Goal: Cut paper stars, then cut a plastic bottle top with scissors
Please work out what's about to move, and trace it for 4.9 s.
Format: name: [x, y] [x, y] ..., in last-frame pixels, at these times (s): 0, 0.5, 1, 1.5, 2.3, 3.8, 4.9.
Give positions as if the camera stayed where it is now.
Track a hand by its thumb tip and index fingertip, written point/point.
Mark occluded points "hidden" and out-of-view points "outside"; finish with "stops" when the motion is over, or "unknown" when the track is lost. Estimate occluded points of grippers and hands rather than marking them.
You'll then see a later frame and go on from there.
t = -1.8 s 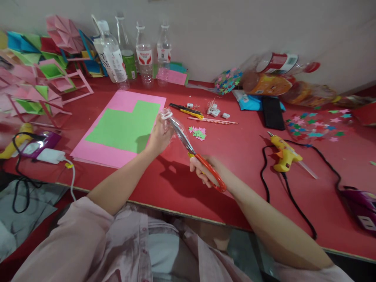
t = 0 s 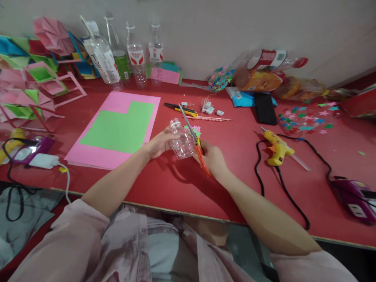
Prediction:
red-handled scissors: [196, 143] [193, 146] [191, 152] [191, 154] [189, 154] [183, 141] [185, 148]
clear plastic bottle top: [182, 139] [178, 139] [152, 120] [150, 119] [156, 121] [147, 116] [146, 112]
left hand: [181, 135]/[183, 130] [182, 129]/[176, 128] [151, 110]/[149, 111] [147, 110]/[146, 108] [152, 112]/[150, 111] [144, 106]/[138, 101] [143, 103]/[140, 100]
right hand: [188, 148]/[197, 153] [183, 149]/[199, 154] [183, 162]/[202, 164] [181, 163]/[202, 165] [180, 160]/[192, 167] [176, 143]/[185, 153] [176, 151]/[188, 160]

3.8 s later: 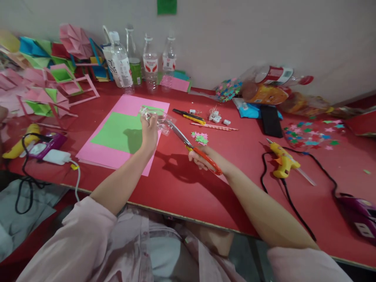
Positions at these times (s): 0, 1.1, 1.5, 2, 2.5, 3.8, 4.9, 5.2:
red-handled scissors: [192, 147] [194, 154] [196, 156] stops
clear plastic bottle top: [157, 121] [157, 117] [158, 117] [159, 119] [164, 121] stops
left hand: [155, 111]/[150, 106] [156, 108]/[152, 106] [157, 110]/[154, 109] [159, 111]/[154, 107] [162, 113]/[158, 108] [165, 117]/[160, 114] stops
right hand: [186, 149]/[192, 159] [185, 157]/[196, 166] [187, 160]/[197, 169] [185, 161]/[195, 171] [183, 165]/[192, 172] [185, 160]/[194, 171] stops

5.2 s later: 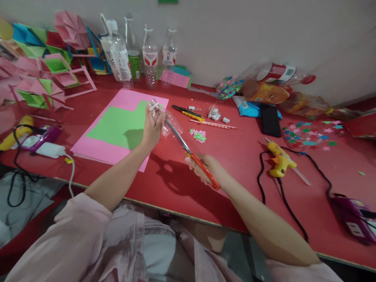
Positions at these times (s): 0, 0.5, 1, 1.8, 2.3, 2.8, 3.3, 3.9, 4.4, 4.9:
red-handled scissors: [191, 154] [191, 153] [191, 153] [192, 153] [192, 152] [192, 152] [197, 147] [201, 143] [203, 143] [199, 145]
clear plastic bottle top: [164, 118] [166, 121] [166, 121] [168, 123] [170, 124] [170, 124] [165, 119] [185, 140] stops
left hand: [163, 113]/[159, 107] [166, 116]/[162, 107] [166, 116]/[162, 106] [168, 119]/[164, 106] [169, 121]/[166, 109] [168, 122]/[166, 108] [165, 111]/[161, 109] [185, 141]/[190, 134] [185, 133]/[190, 129] [189, 138]/[190, 131]
right hand: [181, 158]/[193, 167] [182, 156]/[191, 167] [182, 156]/[192, 167] [182, 155]/[193, 167] [183, 155]/[193, 166] [182, 155]/[195, 167] [188, 150]/[195, 162] [194, 148]/[204, 154] [197, 148]/[204, 153] [194, 149]/[200, 153]

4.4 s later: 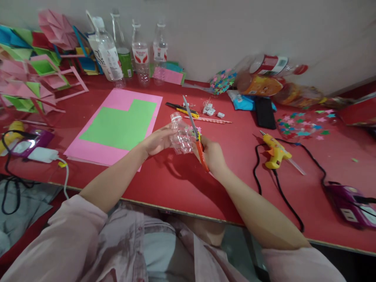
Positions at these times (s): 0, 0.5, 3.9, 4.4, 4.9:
red-handled scissors: [197, 139] [194, 141] [186, 150] stops
clear plastic bottle top: [182, 134] [180, 136] [153, 115] [155, 116] [156, 116]
left hand: [179, 129]/[184, 125] [183, 134]/[184, 127] [151, 107]/[151, 109] [155, 108]/[153, 108] [155, 109]/[152, 110]
right hand: [192, 145]/[199, 149] [189, 146]/[195, 149] [178, 155]/[190, 163] stops

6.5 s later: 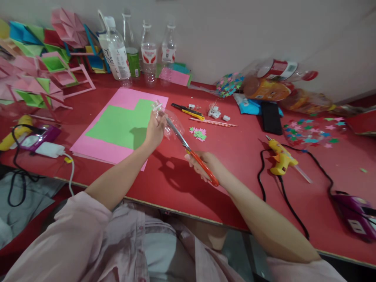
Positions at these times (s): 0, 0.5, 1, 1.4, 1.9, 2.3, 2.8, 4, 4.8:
red-handled scissors: [190, 151] [190, 150] [191, 150] [191, 149] [192, 150] [193, 150] [193, 150] [206, 139] [205, 139]
clear plastic bottle top: [166, 120] [168, 122] [168, 121] [169, 122] [169, 122] [169, 122] [163, 119] [189, 134] [187, 135]
left hand: [168, 111]/[164, 110] [169, 116]/[166, 116] [169, 115]/[166, 113] [170, 117]/[168, 110] [169, 120]/[169, 110] [169, 120]/[169, 110] [168, 113]/[164, 113] [179, 126]/[188, 122] [185, 130]/[188, 121]
right hand: [181, 156]/[193, 164] [181, 152]/[190, 164] [182, 154]/[192, 165] [182, 152]/[192, 165] [181, 153]/[194, 164] [182, 154]/[195, 165] [183, 153]/[193, 163] [197, 148]/[203, 151] [197, 148]/[204, 152]

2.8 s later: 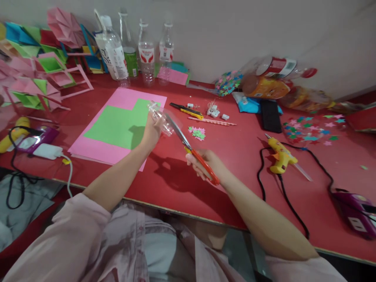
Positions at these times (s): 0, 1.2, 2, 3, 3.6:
red-handled scissors: [192, 150] [205, 138] [204, 138] [194, 149] [190, 152]
clear plastic bottle top: [162, 119] [187, 133] [186, 134] [157, 117] [154, 115]
left hand: [166, 113]/[163, 112] [178, 125]/[187, 121] [184, 130]/[187, 121] [158, 109]/[157, 113] [157, 105]/[155, 110]
right hand: [182, 153]/[192, 163] [196, 147]/[203, 150] [196, 147]/[203, 152] [183, 158]/[199, 161] [180, 159]/[199, 164]

